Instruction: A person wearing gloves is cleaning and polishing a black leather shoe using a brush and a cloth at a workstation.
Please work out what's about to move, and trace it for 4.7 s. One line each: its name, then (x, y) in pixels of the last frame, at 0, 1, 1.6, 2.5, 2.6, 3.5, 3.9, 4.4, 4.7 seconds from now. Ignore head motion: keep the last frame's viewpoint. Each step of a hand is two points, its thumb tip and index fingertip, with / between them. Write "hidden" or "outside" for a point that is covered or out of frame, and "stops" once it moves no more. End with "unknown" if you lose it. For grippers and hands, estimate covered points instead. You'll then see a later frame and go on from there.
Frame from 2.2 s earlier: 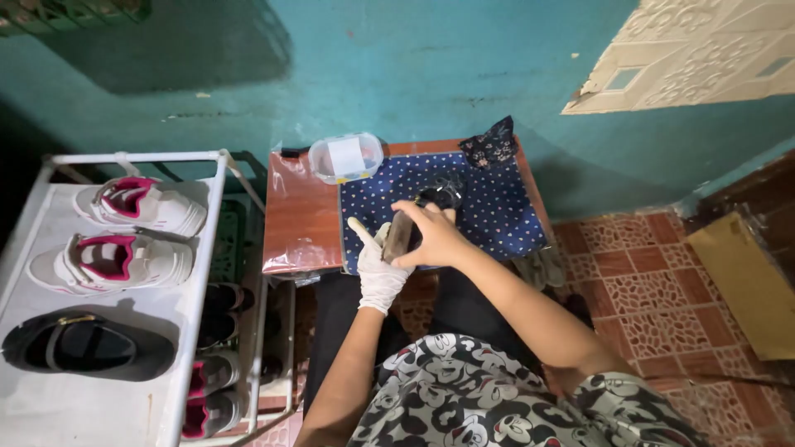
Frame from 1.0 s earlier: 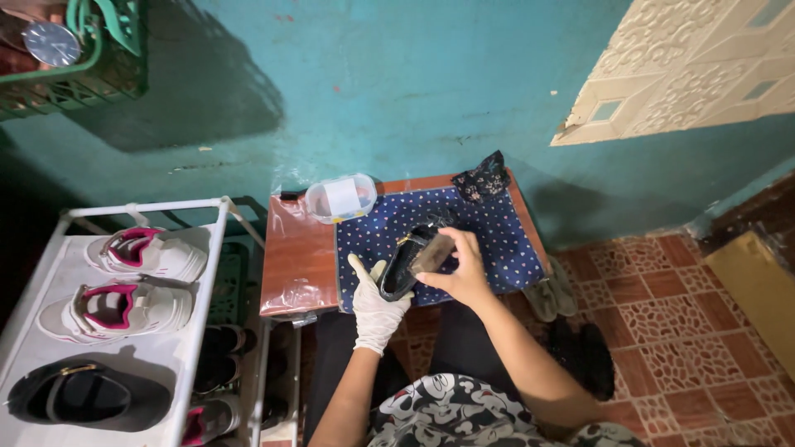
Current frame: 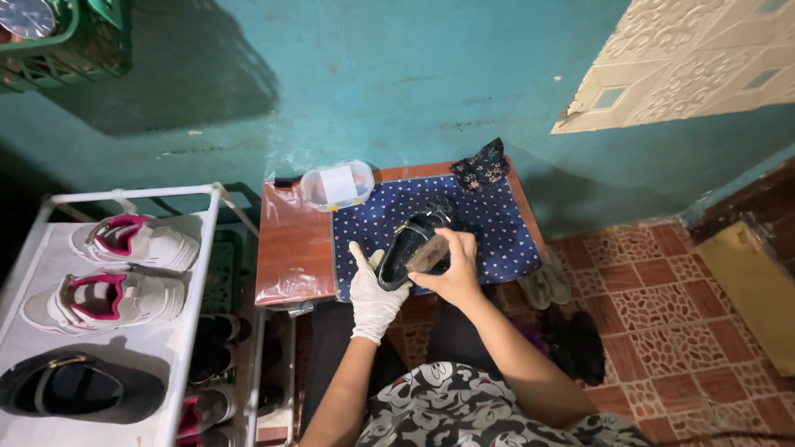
wooden shoe brush: (427, 255) (423, 254) (427, 251) (481, 204) (468, 207) (467, 203) (453, 199) stops
left hand: (410, 278)/(352, 241) (412, 280)/(357, 241) (409, 287)/(368, 242) (408, 292)/(382, 251) stops
right hand: (413, 279)/(437, 230) (412, 278)/(429, 231) (413, 276)/(435, 227) (458, 216)/(498, 178) (448, 224)/(482, 178) (448, 216)/(476, 180) (437, 212)/(458, 179) (440, 209)/(467, 175) (440, 208)/(467, 176)

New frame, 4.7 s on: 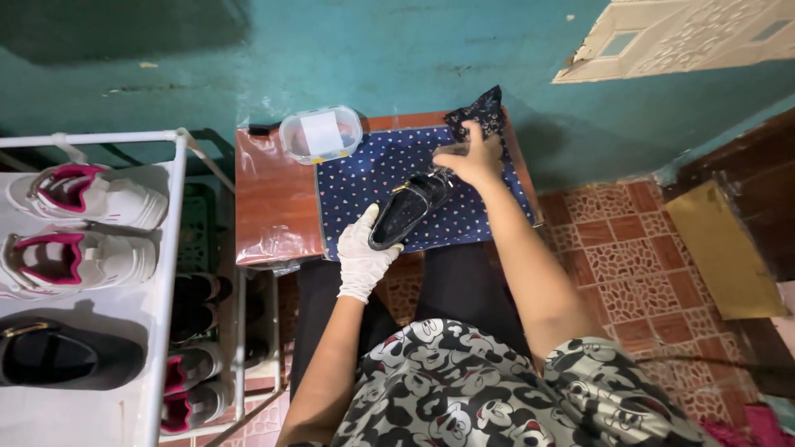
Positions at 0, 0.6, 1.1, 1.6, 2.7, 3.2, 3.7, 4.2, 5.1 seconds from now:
wooden shoe brush: (452, 151) (472, 161) (459, 158) (448, 163) (453, 167) (459, 152) (447, 169) (459, 148) (446, 148)
right hand: (434, 161)/(463, 126) (453, 173)/(481, 137) (439, 171)/(470, 133) (430, 178)/(455, 130) (436, 183)/(464, 137) (441, 165)/(469, 126) (432, 186)/(454, 137) (439, 159)/(474, 121) (425, 161)/(456, 120)

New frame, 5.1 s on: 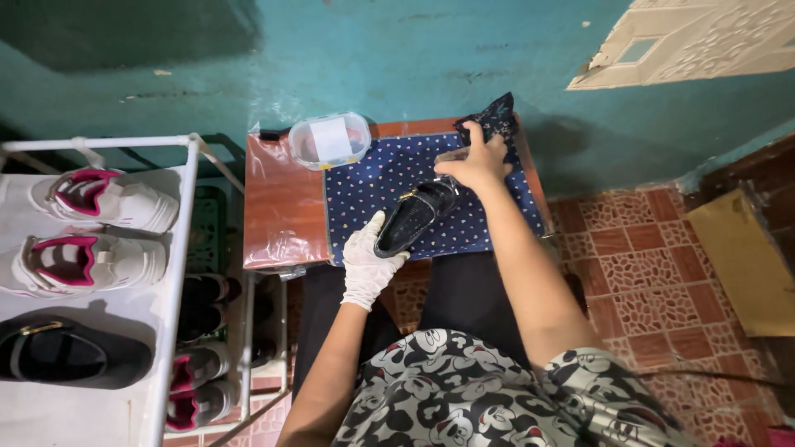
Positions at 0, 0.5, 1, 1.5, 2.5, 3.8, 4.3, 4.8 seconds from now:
wooden shoe brush: (453, 155) (484, 160) (470, 163) (463, 166) (435, 173) (473, 180) (464, 196) (453, 200)
right hand: (432, 168)/(465, 127) (464, 167)/(504, 131) (447, 175)/(483, 132) (447, 181)/(474, 136) (418, 188)/(437, 162) (453, 193)/(484, 157) (445, 208)/(478, 170) (430, 218)/(465, 174)

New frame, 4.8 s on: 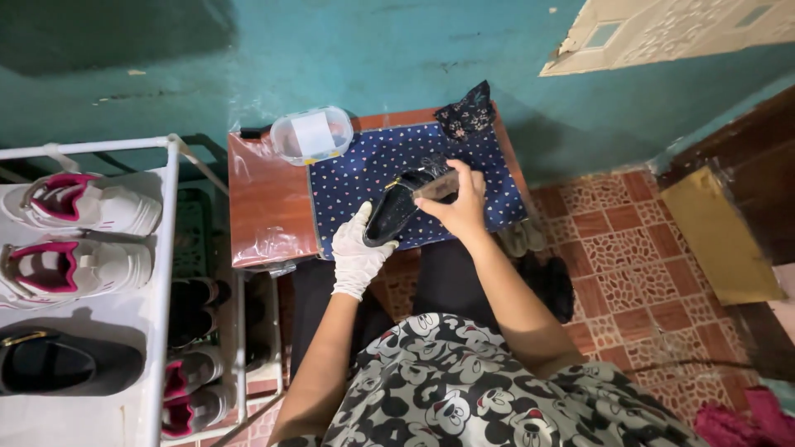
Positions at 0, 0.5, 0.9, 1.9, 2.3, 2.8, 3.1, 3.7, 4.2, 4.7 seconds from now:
wooden shoe brush: (437, 187) (442, 184) (444, 158) (400, 158) (431, 148) (441, 157) (457, 164) (461, 174) (456, 173) (452, 171)
right hand: (416, 207)/(447, 161) (425, 208)/(453, 156) (425, 171)/(455, 131) (383, 175)/(401, 130) (413, 163)/(437, 121) (423, 176)/(447, 125) (433, 177)/(460, 133) (440, 189)/(475, 141) (433, 184)/(468, 140) (431, 190)/(462, 140)

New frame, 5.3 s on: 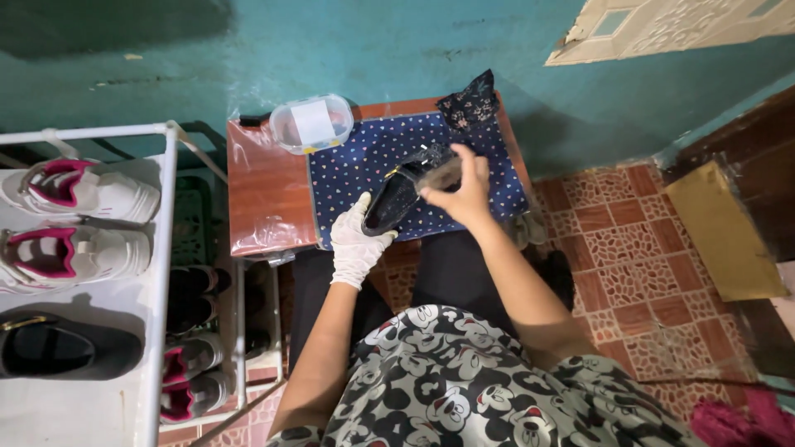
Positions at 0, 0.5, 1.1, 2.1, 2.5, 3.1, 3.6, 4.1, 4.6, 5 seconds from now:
black leather strap shoe: (401, 191) (400, 190) (396, 190) (399, 188) (409, 174) (407, 170) (399, 184) stops
wooden shoe brush: (440, 176) (422, 195) (410, 192) (417, 195) (376, 208) (376, 205) (402, 212) (430, 179) (427, 188) (437, 176)
left hand: (393, 236)/(365, 194) (394, 236)/(366, 195) (393, 237)/(365, 196) (394, 234)/(360, 193) (384, 247)/(351, 194) (391, 228)/(330, 193) (398, 224)/(337, 188) (394, 234)/(343, 188) (396, 234)/(348, 189) (397, 234)/(363, 195)
right hand: (422, 197)/(453, 147) (404, 221)/(433, 165) (398, 219)/(413, 160) (401, 222)/(429, 164) (368, 239)/(371, 170) (371, 238)/(370, 171) (394, 245)/(404, 178) (410, 202)/(452, 149) (408, 214)/(443, 157) (417, 197)/(453, 151)

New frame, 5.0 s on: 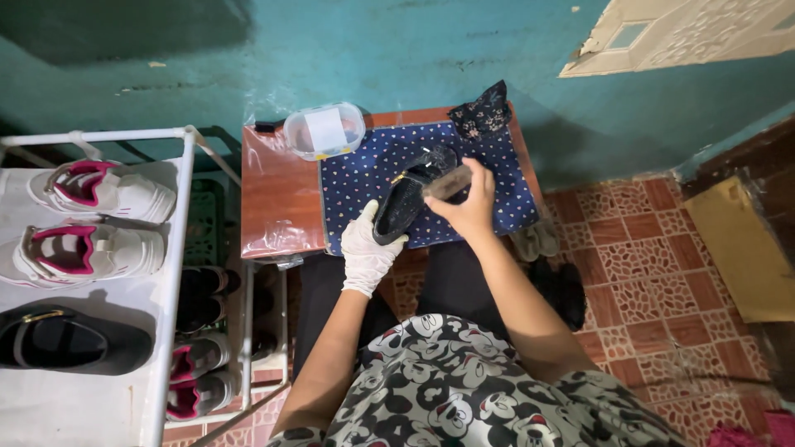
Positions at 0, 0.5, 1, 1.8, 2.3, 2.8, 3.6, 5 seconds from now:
black leather strap shoe: (411, 195) (409, 193) (410, 191) (411, 192) (407, 193) (401, 194) (401, 182) (406, 182)
wooden shoe brush: (447, 184) (429, 198) (432, 195) (452, 190) (471, 175) (440, 185) (398, 204) (403, 204)
left hand: (406, 240)/(374, 201) (405, 240)/(376, 203) (405, 241)/(375, 203) (402, 241)/(373, 204) (394, 230)/(377, 212) (379, 225)/(365, 219) (388, 226)/(362, 196) (395, 231)/(376, 196)
right hand: (427, 204)/(463, 159) (414, 223)/(439, 171) (417, 217)/(445, 169) (433, 209)/(467, 166) (452, 195)/(493, 151) (424, 204)/(453, 162) (387, 228)/(405, 173) (393, 228)/(405, 174)

